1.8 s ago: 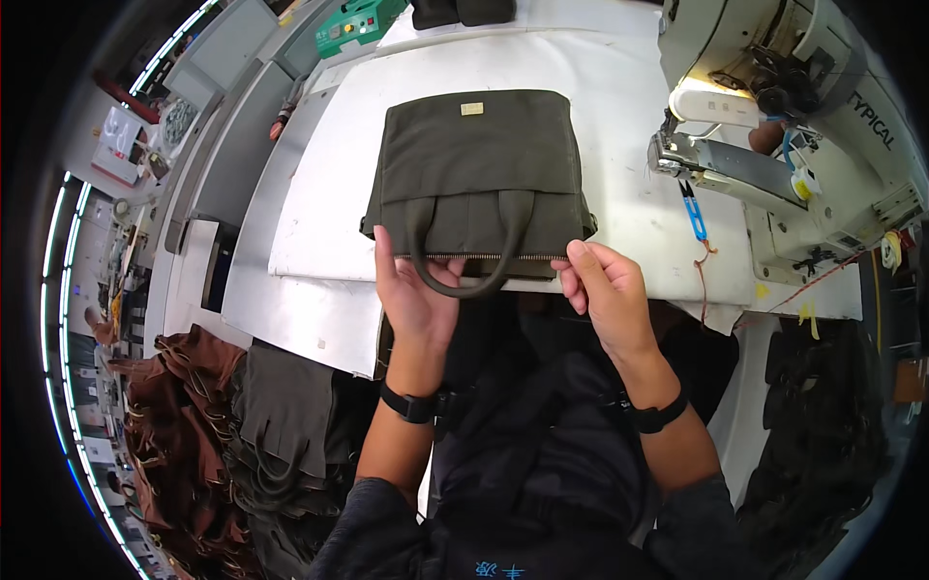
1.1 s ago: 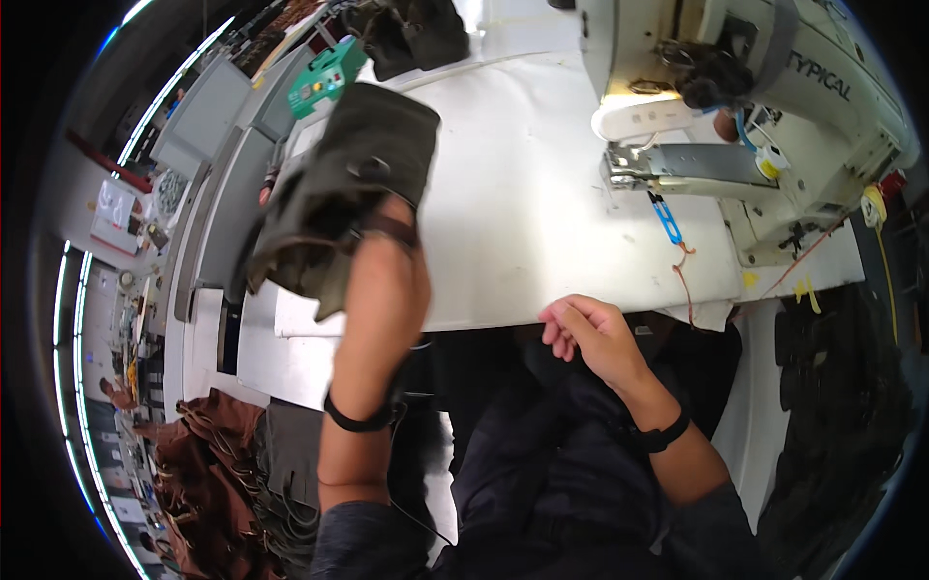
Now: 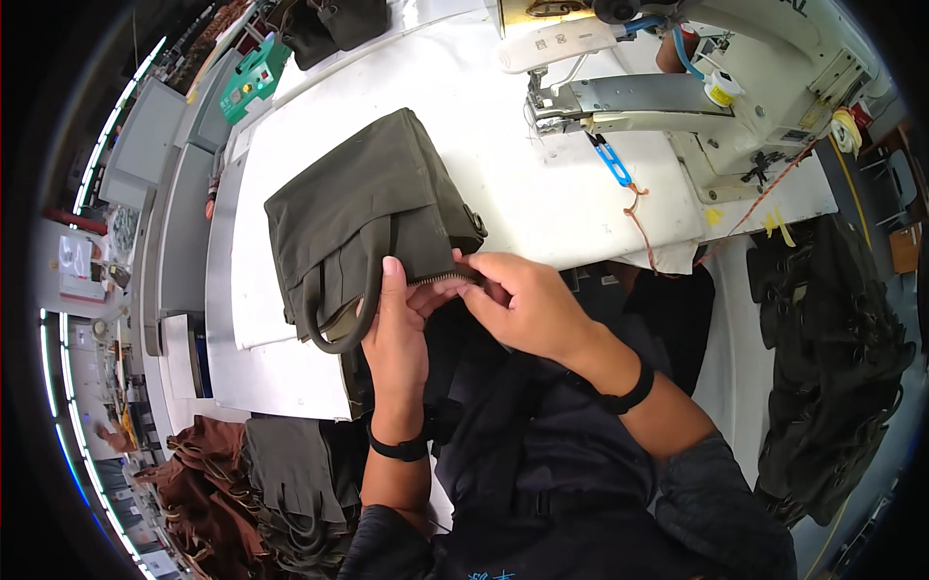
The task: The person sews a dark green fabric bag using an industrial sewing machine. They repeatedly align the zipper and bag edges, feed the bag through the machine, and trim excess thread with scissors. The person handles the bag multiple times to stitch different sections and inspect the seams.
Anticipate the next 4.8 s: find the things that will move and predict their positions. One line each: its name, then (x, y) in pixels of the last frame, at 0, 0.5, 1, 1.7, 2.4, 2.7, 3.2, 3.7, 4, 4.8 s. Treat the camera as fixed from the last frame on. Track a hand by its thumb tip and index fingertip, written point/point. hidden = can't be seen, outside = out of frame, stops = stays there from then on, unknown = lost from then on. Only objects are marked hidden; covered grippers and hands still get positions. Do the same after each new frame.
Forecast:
dark green fabric bag with handles: (366, 222) (361, 230) (366, 253) (367, 222) (370, 227) (391, 222) (370, 131) (419, 94) (418, 91) (432, 95)
left hand: (384, 259)/(434, 249) (376, 290)/(421, 291) (418, 333)/(406, 323) (359, 288)/(410, 249) (354, 309)/(394, 276) (361, 301)/(386, 271) (350, 113)/(366, 104) (483, 38)/(490, 28) (465, 33)/(479, 19) (460, 71)/(482, 50)
right hand: (468, 295)/(465, 265) (467, 326)/(467, 305) (472, 349)/(476, 333) (486, 299)/(476, 272) (443, 302)/(449, 297) (459, 299)/(467, 311) (591, 165)/(592, 141) (562, 79)/(573, 62) (571, 70)/(573, 62) (556, 89)/(561, 89)

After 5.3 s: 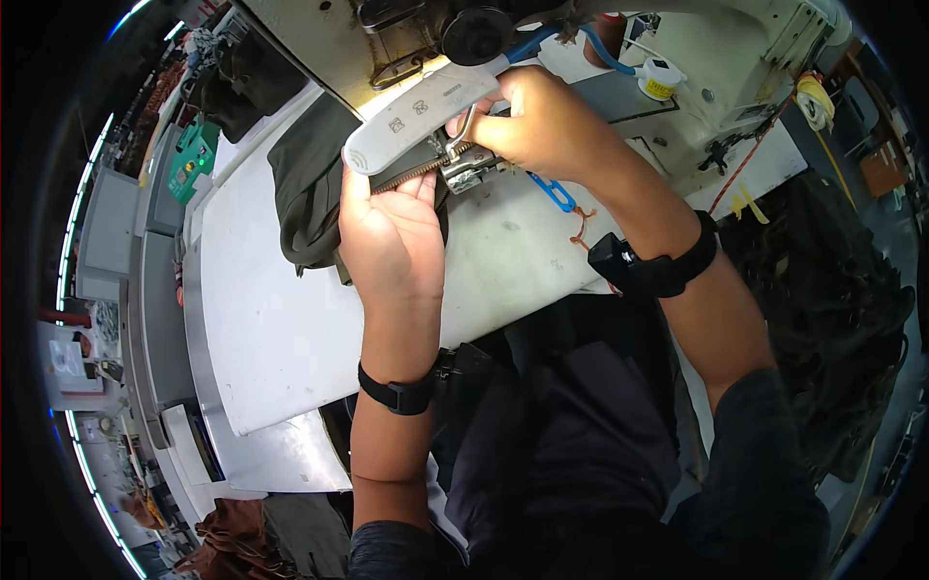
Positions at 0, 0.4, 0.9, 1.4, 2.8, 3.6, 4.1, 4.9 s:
dark green fabric bag with handles: (322, 181) (324, 187) (326, 193) (340, 174) (340, 176) (341, 184) (337, 187) (344, 195)
left hand: (341, 149)/(378, 116) (354, 163)/(376, 133) (360, 182)/(382, 149) (408, 151)/(430, 123) (423, 162)/(444, 156) (427, 168)/(441, 149) (412, 161)/(425, 142) (409, 177)/(422, 154)
right hand: (458, 131)/(463, 123) (464, 143)/(471, 138) (463, 130)/(473, 128) (459, 116)/(468, 115) (453, 124)/(465, 116) (470, 116)/(479, 103) (469, 109)/(479, 98) (482, 111)/(491, 86)

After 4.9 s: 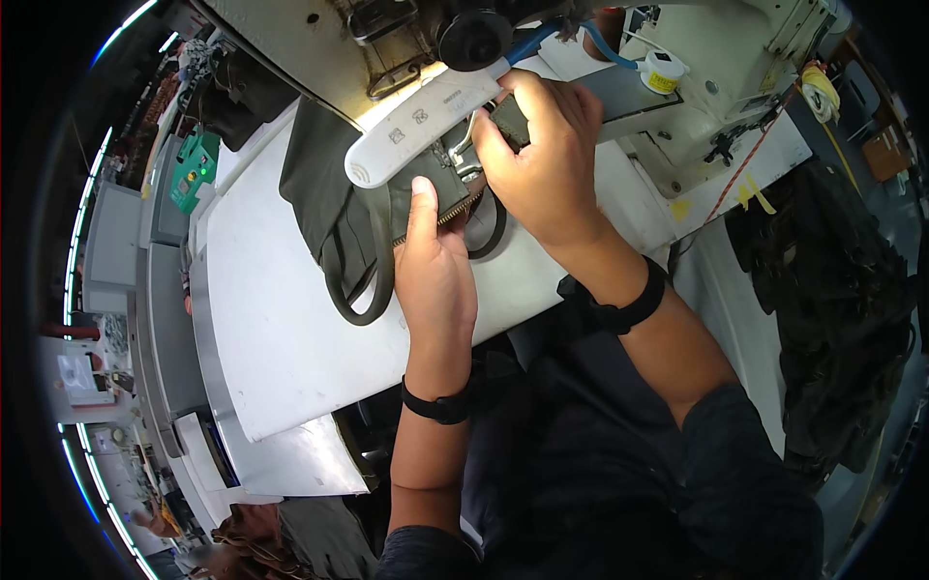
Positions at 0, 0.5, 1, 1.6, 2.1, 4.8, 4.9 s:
dark green fabric bag with handles: (348, 203) (347, 203) (346, 198) (339, 196) (334, 185) (398, 185) (403, 178)
left hand: (414, 181)/(426, 157) (410, 180)/(438, 159) (411, 175)/(423, 153) (456, 193)/(437, 205) (415, 175)/(401, 185) (396, 221)/(413, 185) (407, 212)/(423, 178)

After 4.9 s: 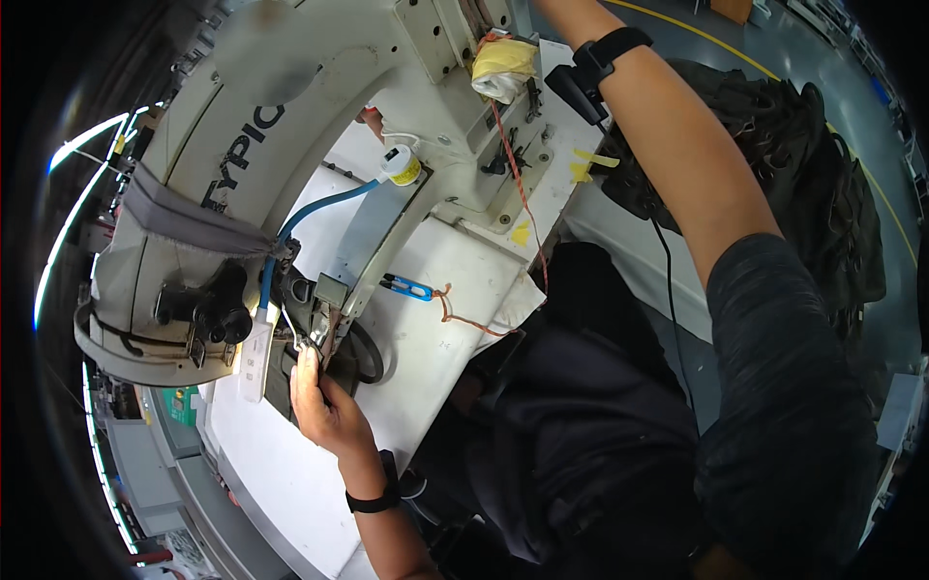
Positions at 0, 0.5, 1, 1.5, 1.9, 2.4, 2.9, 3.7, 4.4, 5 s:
dark green fabric bag with handles: (298, 355) (274, 381) (271, 384) (264, 383) (266, 385) (259, 385) (260, 386) (258, 379) (270, 377) (265, 373)
left hand: (315, 373)/(307, 349) (318, 368)/(311, 343) (318, 365)/(314, 346) (323, 369)/(313, 346) (327, 372)/(318, 349) (318, 365)/(311, 348) (320, 357)/(311, 349) (317, 354)/(309, 346) (281, 344)/(279, 319) (312, 351)/(301, 336)
right hand: outside (431, 211)/(413, 208) (307, 319)/(317, 320) (331, 341)/(336, 358) (328, 340)/(338, 353) (320, 334)/(331, 353) (307, 316)/(318, 321) (306, 317)/(318, 322) (303, 317)/(316, 320) (320, 300)/(330, 289)

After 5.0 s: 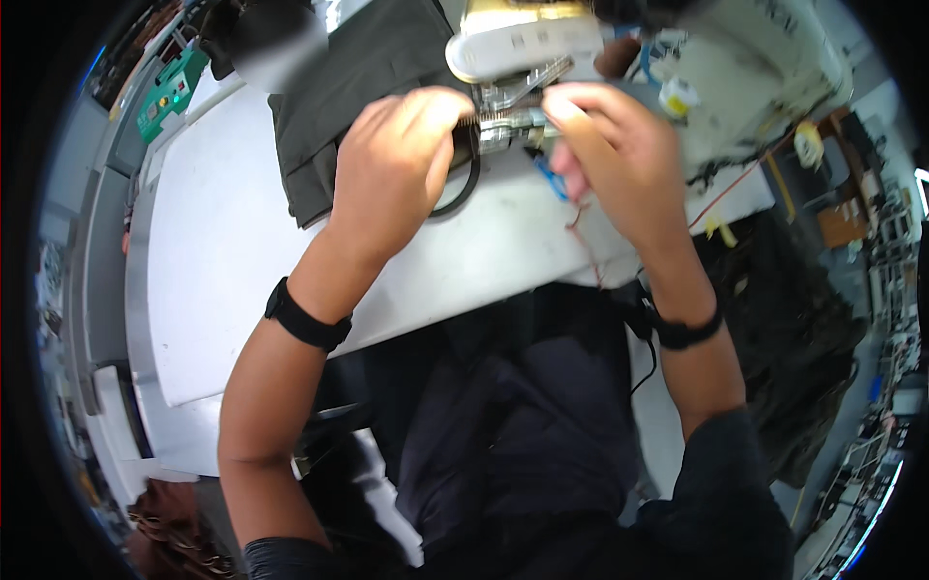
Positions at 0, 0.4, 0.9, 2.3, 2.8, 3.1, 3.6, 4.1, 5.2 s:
dark green fabric bag with handles: (363, 104) (365, 97) (366, 94) (364, 104) (372, 100) (379, 94) (377, 90) (370, 107) (425, 282)
left hand: (444, 136)/(464, 109) (451, 146)/(470, 122) (437, 152)/(458, 126) (437, 143)/(460, 123) (443, 142)/(465, 123) (447, 146)/(469, 125) (445, 142)/(465, 124) (416, 96)/(442, 68) (455, 138)/(448, 138)
right hand: (573, 105)/(565, 108) (875, 89)/(867, 80) (826, 36)/(815, 44) (820, 29)/(803, 31) (832, 42)/(813, 37) (837, 45)/(829, 48) (816, 36)/(811, 44) (848, 144)/(832, 127) (505, 104)/(497, 116)

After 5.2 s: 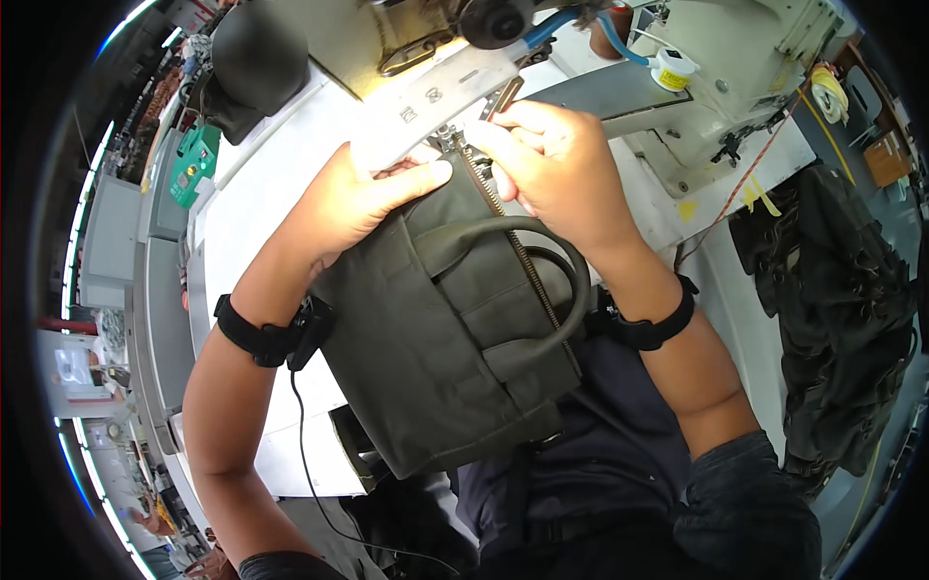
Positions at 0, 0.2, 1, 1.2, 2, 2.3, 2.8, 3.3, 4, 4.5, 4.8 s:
dark green fabric bag with handles: (443, 319) (445, 312) (443, 319) (439, 320) (446, 301) (492, 320) (436, 316) (440, 306) (401, 308) (460, 296) (436, 283)
left hand: (443, 175)/(441, 174) (442, 173)/(437, 175) (440, 163)/(448, 157) (431, 151)/(443, 143) (431, 123)/(437, 104) (446, 310)/(441, 249) (507, 374)/(516, 378) (512, 371)/(516, 375) (531, 307)/(557, 260) (464, 354)/(434, 278) (570, 413)/(498, 296)
right hand: (478, 132)/(478, 142) (540, 160)/(526, 157) (475, 194)/(470, 211) (485, 227)/(484, 230) (507, 225)/(508, 238) (556, 317)/(574, 328) (528, 326)/(535, 365) (529, 351)/(534, 387) (524, 349)/(531, 376) (539, 353)/(548, 396) (539, 373)/(551, 406)

